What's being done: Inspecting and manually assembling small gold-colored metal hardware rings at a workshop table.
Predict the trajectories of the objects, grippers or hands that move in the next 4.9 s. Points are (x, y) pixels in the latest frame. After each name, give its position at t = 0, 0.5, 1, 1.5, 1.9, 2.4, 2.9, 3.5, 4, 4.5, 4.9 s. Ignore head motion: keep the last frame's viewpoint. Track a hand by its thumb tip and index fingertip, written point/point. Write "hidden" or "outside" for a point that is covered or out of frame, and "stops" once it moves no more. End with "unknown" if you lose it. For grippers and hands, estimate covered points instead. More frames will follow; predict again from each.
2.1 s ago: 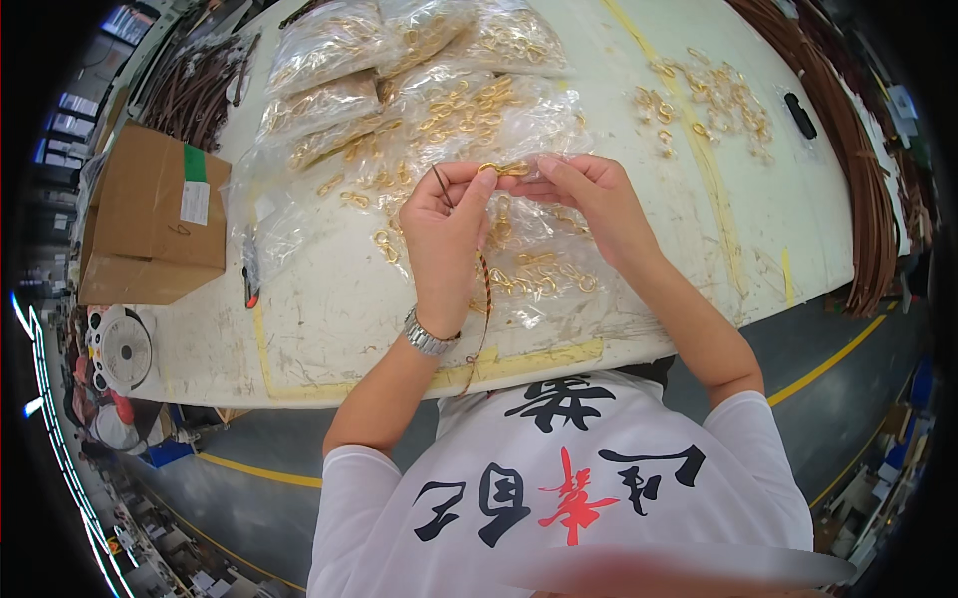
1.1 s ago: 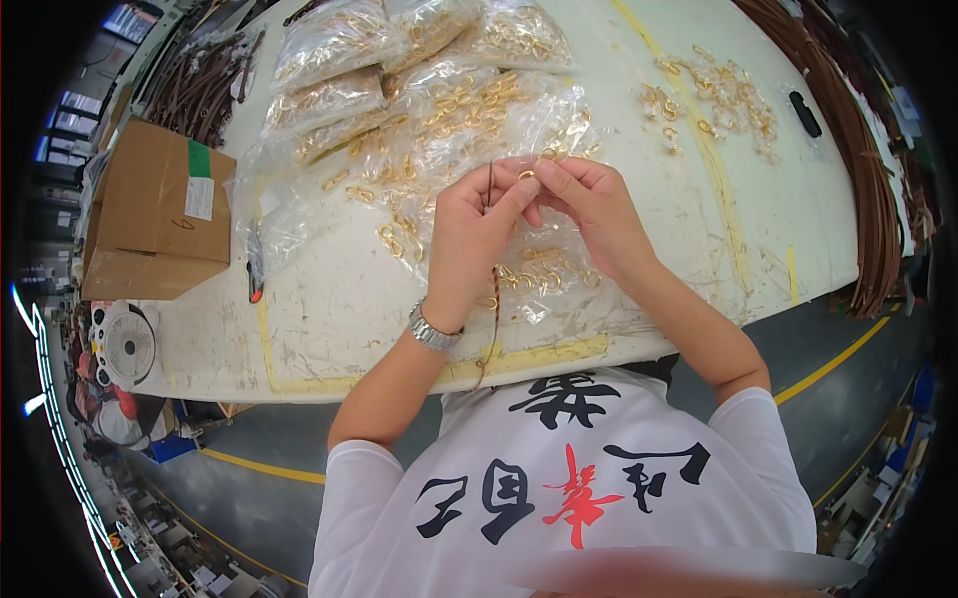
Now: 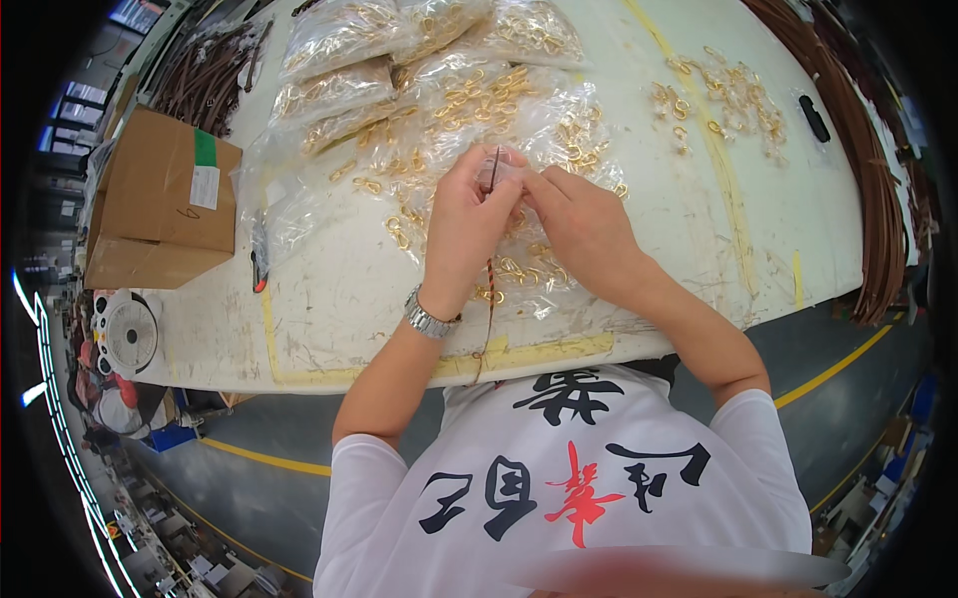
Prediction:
thin metal pick with braided cord: (491, 266) (477, 239) (472, 267) (497, 285) (493, 301) (480, 271) (474, 260) (471, 249) (467, 240) (465, 276) (468, 277)
gold snap hook in clear sleeve: (512, 173) (526, 189) (529, 185) (537, 175) (525, 176) hidden hidden hidden hidden hidden hidden
gold snap hook in clear sleeve: hidden hidden hidden hidden hidden hidden hidden (488, 57) (519, 110) (517, 167) (531, 176)
left hand: (519, 171)/(522, 174) (488, 156)/(504, 155) (514, 181)/(536, 162) (534, 184)/(550, 168) (523, 180)/(534, 163) (508, 166)/(524, 166) (494, 157)/(513, 159) (488, 151)/(506, 151) (475, 149)/(491, 149) (505, 159)/(511, 166) (494, 163)/(495, 178)
right hand: (537, 206)/(526, 181) (541, 199)/(535, 187) (552, 190)/(546, 182) (552, 186)/(550, 175) (541, 193)/(543, 191) (563, 97)/(553, 74) (517, 88)/(514, 87) (494, 68)/(508, 66) (515, 98)/(519, 100) (512, 170)/(519, 161) (538, 166)/(529, 177)

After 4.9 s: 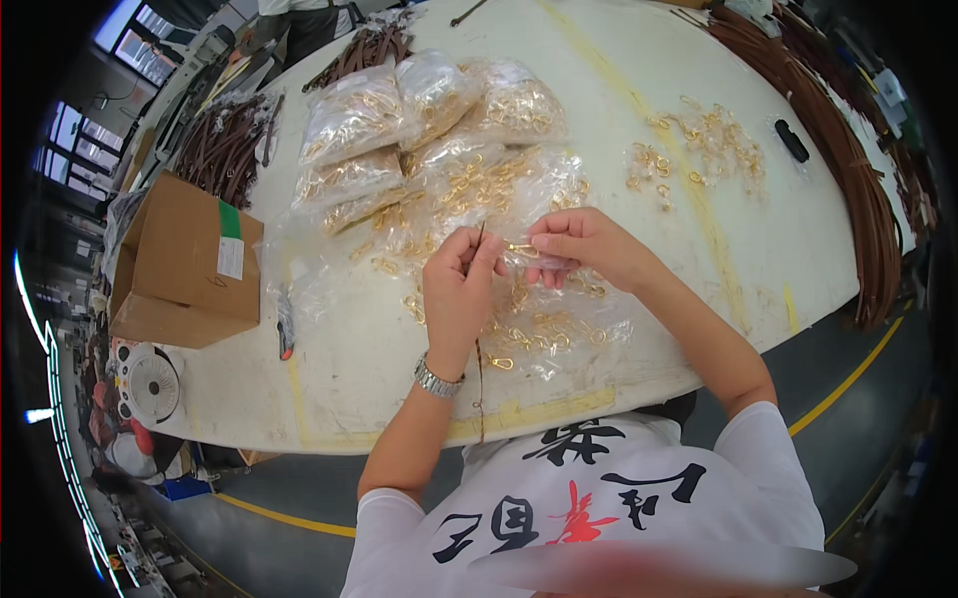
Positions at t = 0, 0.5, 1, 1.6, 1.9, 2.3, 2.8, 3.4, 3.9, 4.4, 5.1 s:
thin metal pick with braided cord: (479, 347) (477, 376) (475, 373) (497, 359) (504, 334) (513, 336) (505, 329) (504, 330) (489, 359) (489, 334) (502, 344)
gold snap hook in clear sleeve: (528, 251) (527, 268) (528, 262) (532, 224) (538, 245) (536, 242) (529, 241) (530, 237) (520, 248) (522, 243) (533, 241)
left hand: (495, 243)/(497, 256) (509, 244)/(503, 255) (512, 250)/(507, 246) (532, 247)/(527, 227) (530, 248)/(540, 240) (542, 257)/(559, 261) (529, 249)/(542, 244) (526, 253)/(517, 219) (529, 257)/(524, 231) (510, 243)/(519, 240) (518, 246)/(512, 234)
right hand: (534, 242)/(527, 252) (532, 275)/(527, 279) (531, 274)/(532, 283) (533, 222)/(505, 226) (537, 219)/(508, 232) (544, 215)/(504, 227) (540, 220)/(513, 231) (547, 219)/(524, 227) (538, 236)/(524, 248) (561, 204)/(540, 216) (549, 219)/(530, 233)

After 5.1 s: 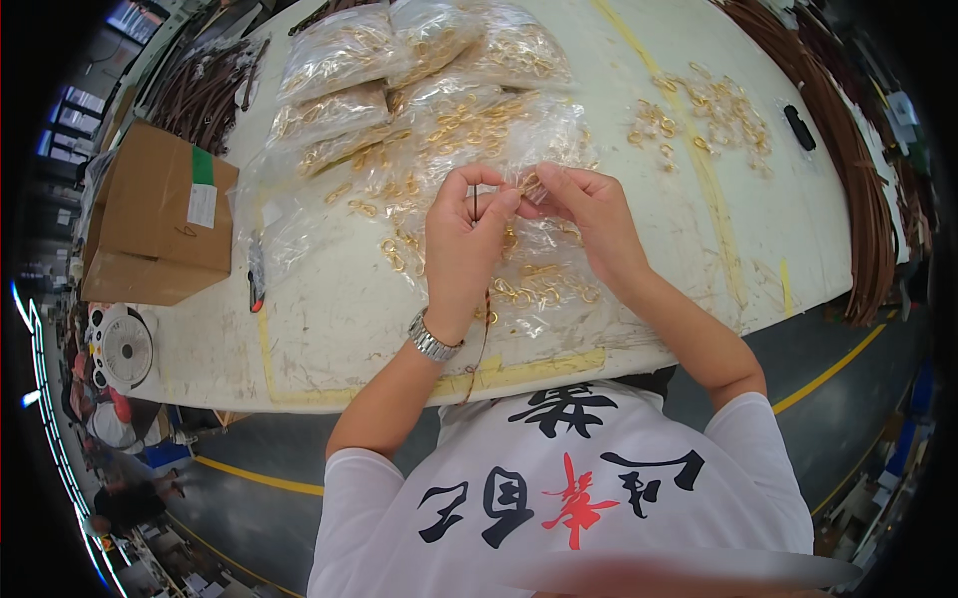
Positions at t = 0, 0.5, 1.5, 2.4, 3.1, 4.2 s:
thin metal pick with braided cord: (488, 296) (458, 269) (472, 279) (458, 336) (443, 300) (452, 292)
gold snap hook in clear sleeve: (528, 187) (531, 195) (544, 202) (524, 194) hidden hidden
left hand: (512, 191)/(506, 179) (492, 184)/(507, 180) (533, 208)/(529, 202) (507, 200)/(522, 179) (482, 176)/(496, 177) (488, 176)/(493, 187)
right hand: (548, 165)/(525, 179) (535, 175)/(518, 199) (557, 197)/(554, 219) (542, 190)/(539, 209) (566, 178)/(567, 173) (526, 206)/(522, 213)

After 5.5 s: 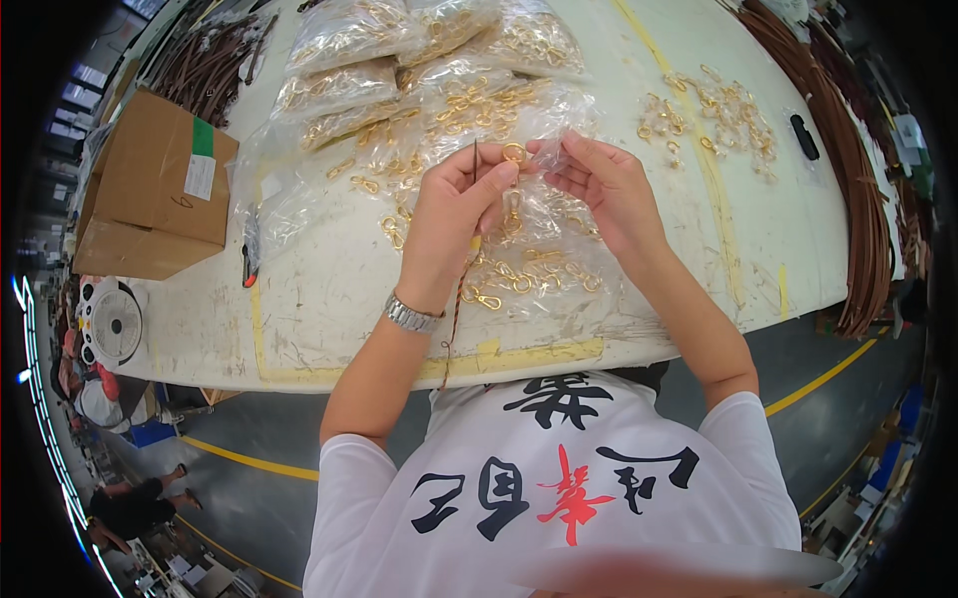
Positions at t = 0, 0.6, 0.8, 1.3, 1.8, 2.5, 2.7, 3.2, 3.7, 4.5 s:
thin metal pick with braided cord: (473, 251) (455, 324) (449, 351) (451, 354) (449, 355) (452, 357) (457, 348) (471, 259) (478, 248) (452, 324)
gold snap hook in clear sleeve: (525, 155) (525, 162) (538, 167) (533, 162) (529, 160) (534, 160) (536, 157) (534, 195) (532, 181) (531, 176)
left hand: (518, 170)/(527, 165) (518, 170)/(521, 156) (527, 174)/(521, 151) (526, 171)/(522, 149) (518, 166)/(517, 146) (524, 168)/(522, 150) (521, 166)/(523, 148) (522, 170)/(525, 173) (520, 174)/(526, 164) (524, 186)/(539, 162)
right hand: (574, 131)/(547, 143) (574, 132)/(543, 145) (569, 135)/(536, 147) (546, 157)/(520, 158) (570, 141)/(531, 149) (550, 154)/(523, 167) (545, 162)/(520, 178) (534, 184)/(526, 212) (549, 174)/(527, 199) (542, 179)/(532, 199)

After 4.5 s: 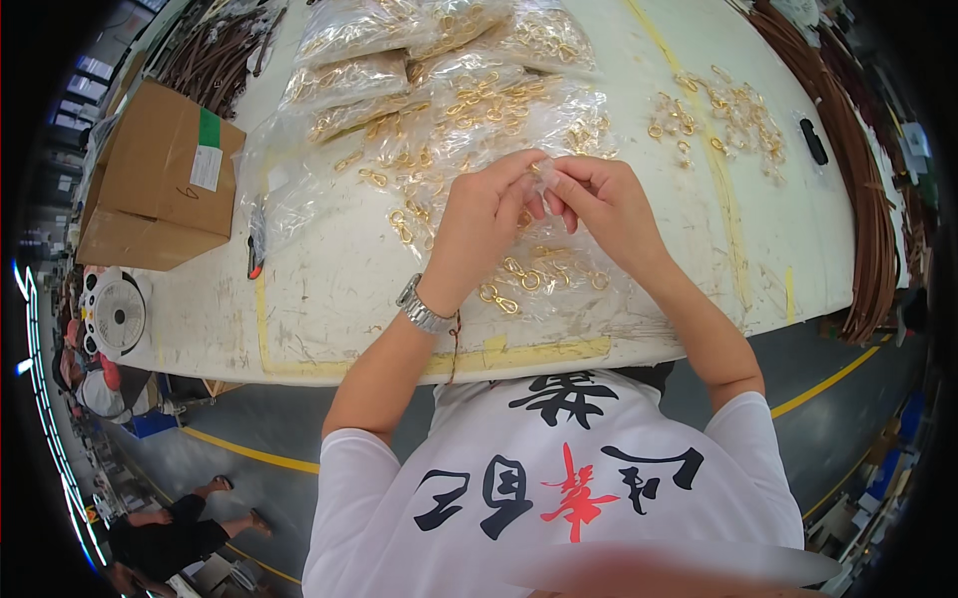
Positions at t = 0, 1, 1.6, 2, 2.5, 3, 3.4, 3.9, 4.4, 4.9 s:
thin metal pick with braided cord: (458, 320) (447, 283) (449, 289) (450, 282) (458, 284) (455, 328) (477, 295) (499, 261) (492, 278) (475, 260)
gold snap hook in clear sleeve: hidden hidden (540, 168) (551, 171) (552, 178) (552, 202) (560, 171) (549, 167) (542, 161) (549, 176)
left hand: (533, 182)/(549, 158) (490, 144)/(506, 148) (528, 169)/(532, 165) (532, 180)/(525, 201) (525, 167)/(527, 169) (530, 172)/(537, 157) (554, 183)/(559, 172) (545, 180)/(547, 160) (536, 171)/(524, 148) (530, 161)/(540, 161)
right hand: (552, 175)/(542, 195) (522, 225)/(539, 203) (553, 169)/(546, 174) (563, 158)/(553, 157) (554, 184)/(551, 191) (549, 173)/(539, 182) (575, 141)/(557, 147) (576, 141)/(556, 148) (559, 157)/(540, 161) (560, 161)/(543, 179)

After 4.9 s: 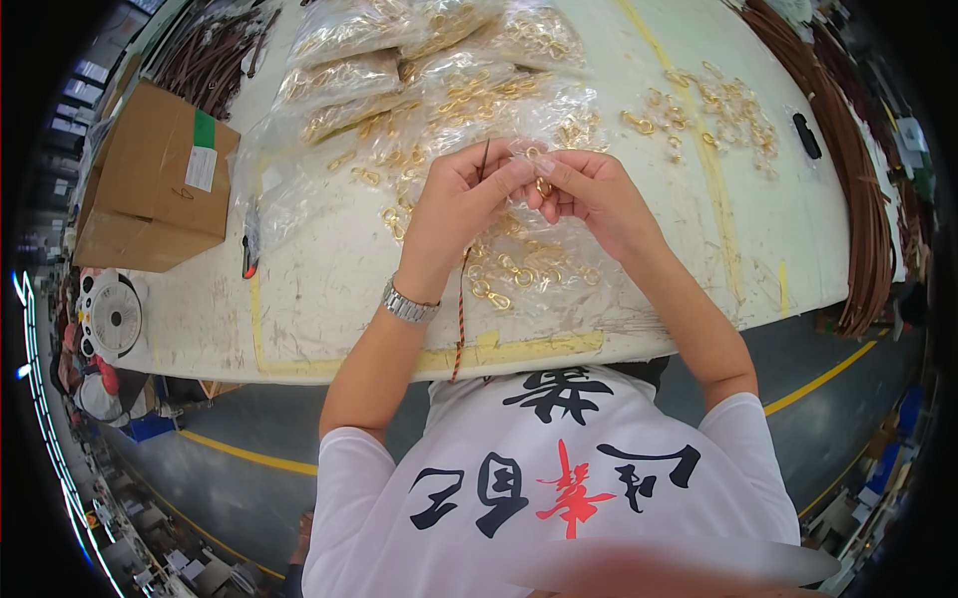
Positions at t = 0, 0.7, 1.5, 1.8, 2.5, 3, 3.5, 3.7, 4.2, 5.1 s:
thin metal pick with braided cord: (465, 257) (457, 290) (458, 276) (458, 295) (430, 292) (436, 279) (438, 276) (444, 288) (450, 292) (454, 341)
gold snap hook in clear sleeve: (539, 172) (513, 178) (531, 181) (530, 175) hidden hidden hidden hidden hidden hidden
gold snap hook in clear sleeve: hidden hidden hidden hidden hidden hidden hidden (627, 169) (537, 201) (555, 189)
left hand: (520, 157)/(529, 157) (513, 167)/(518, 165) (523, 188)/(552, 168) (521, 179)/(542, 171) (483, 147)/(498, 152) (489, 134)/(504, 141) (482, 128)/(497, 137) (512, 144)/(523, 148) (528, 169)/(523, 178) (551, 166)/(539, 162)
right hand: (550, 157)/(533, 175) (531, 196)/(523, 186) (544, 184)/(534, 187) (542, 178)/(531, 183) (531, 573)/(466, 555) (679, 274)/(664, 258) (629, 190)/(630, 182) (630, 162)/(626, 166) (545, 183)/(534, 196) (559, 175)/(553, 189)

